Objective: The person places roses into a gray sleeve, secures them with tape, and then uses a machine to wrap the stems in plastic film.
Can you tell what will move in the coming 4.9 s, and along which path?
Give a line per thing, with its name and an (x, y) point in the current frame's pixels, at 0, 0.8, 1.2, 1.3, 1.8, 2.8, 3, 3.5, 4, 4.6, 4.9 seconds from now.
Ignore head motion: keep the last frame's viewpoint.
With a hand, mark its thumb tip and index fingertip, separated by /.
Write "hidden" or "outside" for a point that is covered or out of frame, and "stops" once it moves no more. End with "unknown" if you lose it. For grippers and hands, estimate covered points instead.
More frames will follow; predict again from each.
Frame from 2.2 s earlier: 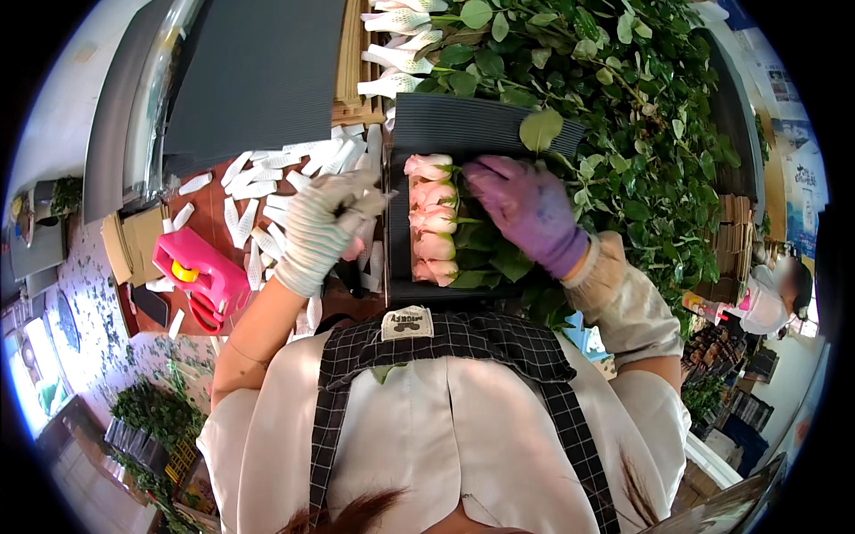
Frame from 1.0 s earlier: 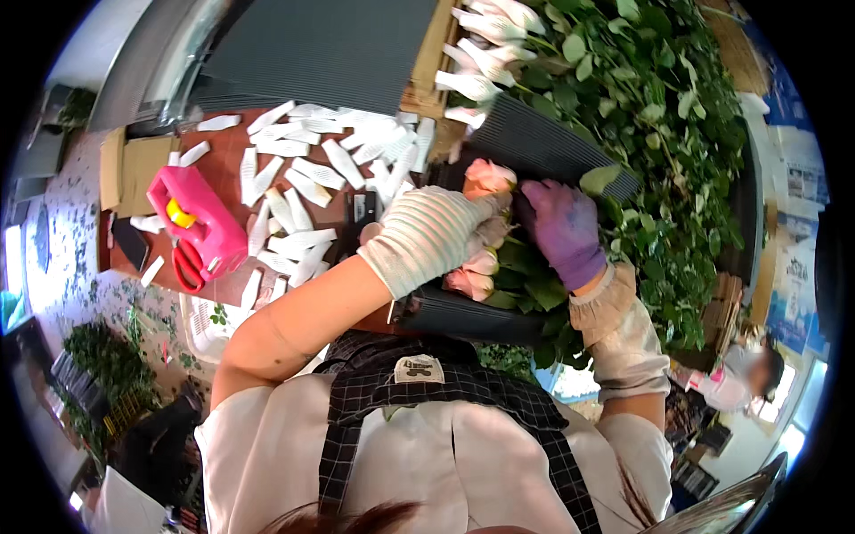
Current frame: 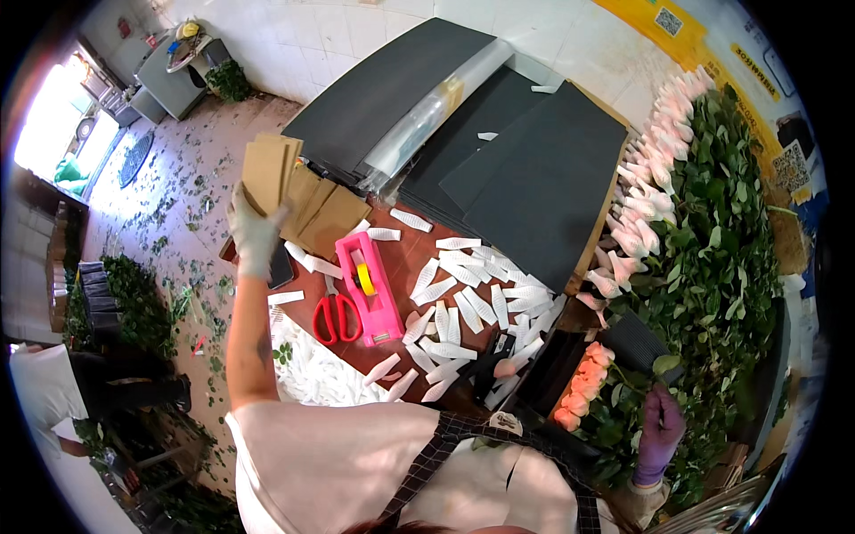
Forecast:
dark gray corrugated sleeve with plastic film: (617, 358) (617, 358) (617, 358) (633, 338) (619, 379) (604, 400) (584, 392) (577, 389) (572, 390) (577, 392) (584, 384)
brown cardboard piece: (266, 174) (656, 376) (582, 376) (583, 379) (580, 387) (574, 401) hidden hidden hidden hidden hidden
small stack of brown cardboard pieces: (278, 171) (446, 250) stops
bunch of white foam net sleeves: (454, 307) (454, 307) (454, 307) (454, 307) (454, 307) (454, 307) (454, 307) (455, 348) (411, 365) (373, 364) (338, 391)
left hand: (301, 203)/(258, 181) (574, 365)/(573, 301) (563, 416)/(594, 381) (563, 418)/(595, 383) (585, 429)/(615, 388) (576, 416)/(605, 379) (574, 390)/(587, 370) (497, 313)/(488, 275) (419, 395)/(432, 375) (407, 393)/(413, 370) (326, 380)/(322, 363)
right hand: (650, 400)/(656, 385) (650, 386)/(646, 377) (615, 371)/(620, 363) (639, 337)/(644, 326) (585, 412)/(583, 391) (594, 427)/(604, 421) (599, 396)/(606, 381) (602, 389)/(611, 371) (602, 387)/(610, 385) (603, 389)/(618, 384) (608, 384)/(619, 382)

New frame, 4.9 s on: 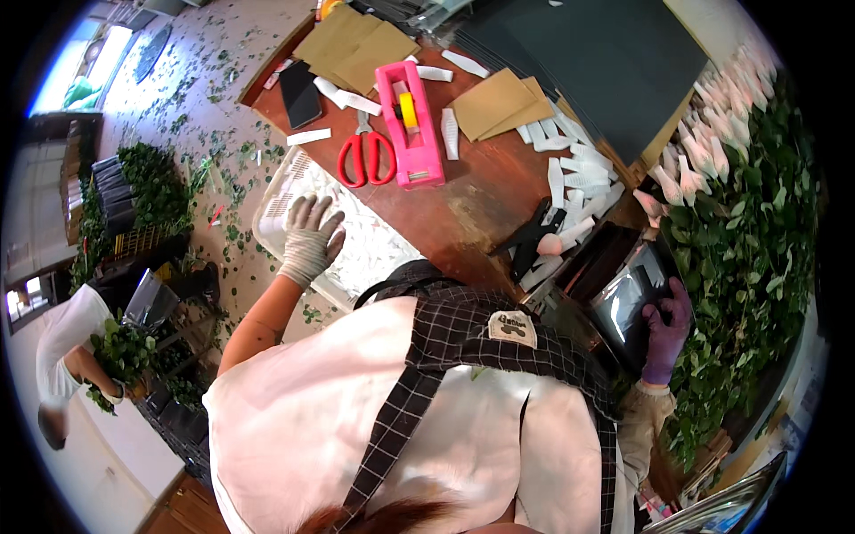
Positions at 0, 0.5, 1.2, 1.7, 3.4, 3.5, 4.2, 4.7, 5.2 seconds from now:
black stapler: (530, 236) (543, 232) (556, 299) (590, 266) (569, 265) (565, 271) (574, 253) (579, 254) (519, 339)
dark gray corrugated sleeve with plastic film: (628, 296) (632, 299) (620, 304) (615, 303) (611, 306) (609, 304) (612, 299) (638, 301) (641, 304)
left hand: (346, 233)/(344, 212) (538, 263)/(529, 210) (514, 312)/(561, 268) (561, 282)/(564, 260) (545, 285)/(574, 262) (537, 280)/(569, 259) (528, 302)/(607, 278) (593, 251)/(599, 236) (475, 324)/(523, 297)
right hand: (649, 306)/(660, 310) (647, 309)/(663, 308) (642, 315)/(651, 310) (645, 314)/(651, 311) (639, 315)/(651, 309) (639, 314)/(651, 309) (641, 313)/(659, 298) (660, 343)/(686, 333) (548, 374)/(556, 348)

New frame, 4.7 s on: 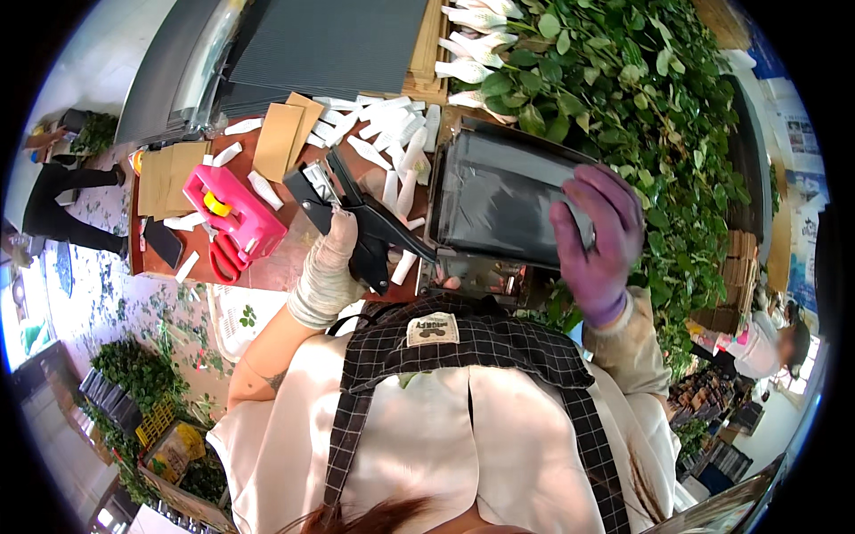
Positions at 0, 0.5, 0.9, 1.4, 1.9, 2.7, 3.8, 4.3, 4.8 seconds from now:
black stapler: (350, 220) (411, 314) (423, 326) (465, 372) (401, 327) (423, 345) (419, 333) (411, 337) (431, 338)
left hand: (339, 213)/(387, 181) (369, 326)/(395, 275) (319, 286)/(367, 291) (374, 348)/(408, 351) (256, 294)/(324, 297) (428, 272)/(448, 315) (429, 257)/(448, 292) (412, 269)/(431, 306) (446, 264)/(463, 301)
right hand: (539, 222)/(560, 189) (462, 327)/(458, 296) (519, 352)/(496, 360) (561, 401)/(533, 404) (492, 358)/(490, 353) (498, 267)/(491, 255) (492, 270)/(491, 258) (451, 264)/(445, 251) (488, 283)/(479, 263)

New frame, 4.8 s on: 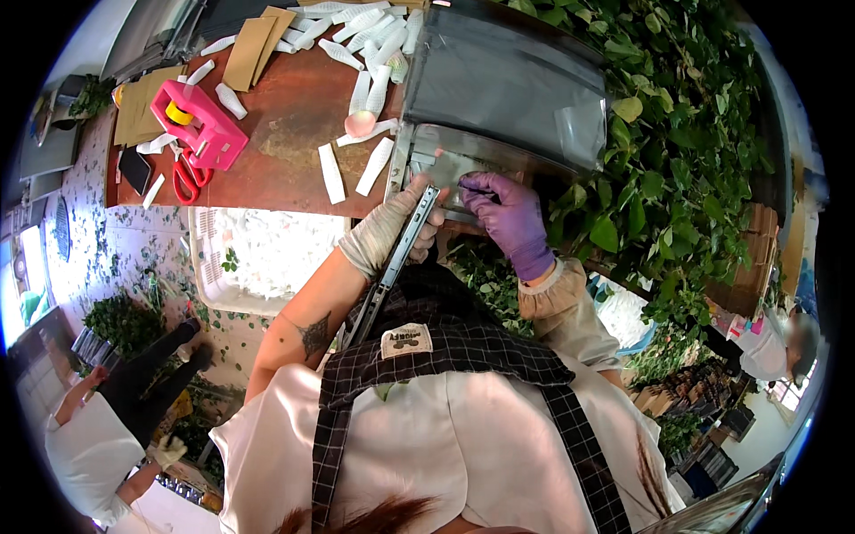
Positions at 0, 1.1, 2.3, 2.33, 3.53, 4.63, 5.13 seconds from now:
black stapler: (397, 260) (408, 248) (400, 254) (402, 255) (416, 259) (415, 317) (379, 342)
strip of metal staples: (470, 190) hidden hidden hidden (466, 182) (455, 246) hidden
left hand: (418, 170)/(439, 216) (430, 181)/(446, 192) (421, 175)/(443, 200) (423, 175)/(446, 193) (443, 175)/(454, 223) (442, 228)/(454, 278) (405, 283)/(422, 290)
right hand: (472, 200)/(461, 175) (417, 279)/(408, 258) (472, 191)/(467, 175) (478, 191)/(474, 174) (482, 200)/(481, 169) (467, 259)/(465, 241) (393, 339)/(406, 319)

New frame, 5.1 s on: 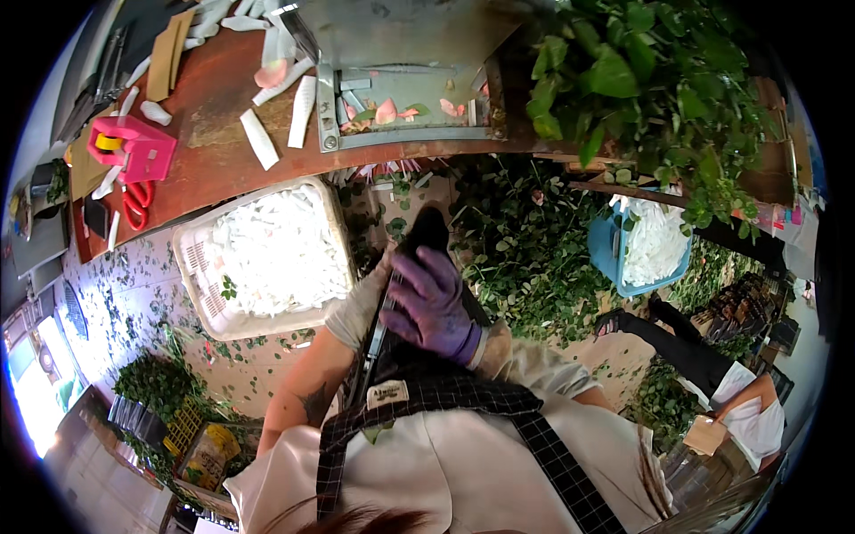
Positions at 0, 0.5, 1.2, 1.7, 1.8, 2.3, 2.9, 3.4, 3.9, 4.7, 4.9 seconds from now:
black stapler: (375, 327) (381, 354) (361, 363) (372, 313) (363, 305) (359, 292) (356, 309) (318, 345) (227, 302) (250, 194) (244, 124)
left hand: (388, 248)/(414, 253) (365, 283)/(392, 310) (284, 303)/(302, 274) (324, 288)/(351, 284) (321, 292)/(347, 285) (328, 288)/(354, 282) (312, 290)/(336, 286) (227, 337)/(244, 328) (166, 274)/(198, 251) (289, 273)/(309, 241) (293, 148)/(330, 106)
right hand: (385, 318)/(393, 288) (427, 303)/(422, 283) (344, 355)/(316, 337) (403, 207)/(400, 203) (404, 195)/(400, 192) (377, 195)/(371, 194) (374, 219)/(368, 215) (396, 94)/(383, 76) (285, 355)/(298, 329) (257, 101)/(319, 135) (293, 99)/(316, 105)

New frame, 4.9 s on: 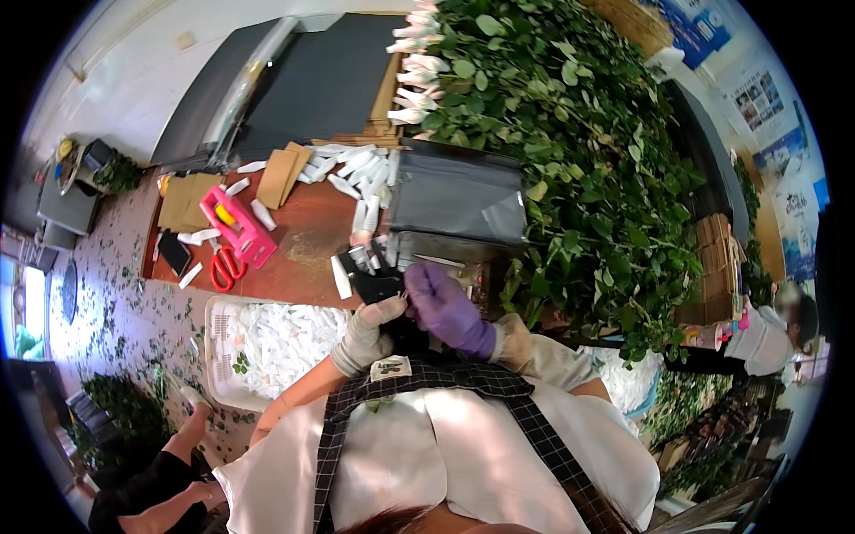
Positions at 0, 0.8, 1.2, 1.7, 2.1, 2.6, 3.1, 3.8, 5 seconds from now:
black stapler: (375, 284) (372, 191) (386, 193) (350, 198) (370, 269) (377, 259) (383, 255) (375, 265) (558, 245)
dark gray corrugated sleeve with plastic film: (458, 194) (448, 201) (448, 203) (441, 196) (433, 198) (431, 199) (421, 193) (451, 199) (480, 188)
left hand: (400, 306)/(415, 291) (352, 200)/(362, 169) (366, 201)/(382, 171) (331, 211)/(339, 173) (359, 283)/(359, 243) (355, 265)/(372, 230) (361, 259)/(369, 239) (352, 264)/(368, 234) (476, 210)/(475, 170)
right hand: (402, 284)/(406, 285) (453, 210)/(449, 175) (451, 220)/(450, 181) (448, 215)/(442, 180) (432, 216)/(429, 182) (432, 213)/(429, 180) (420, 207)/(417, 179) (498, 208)/(498, 198) (574, 282)/(544, 233)

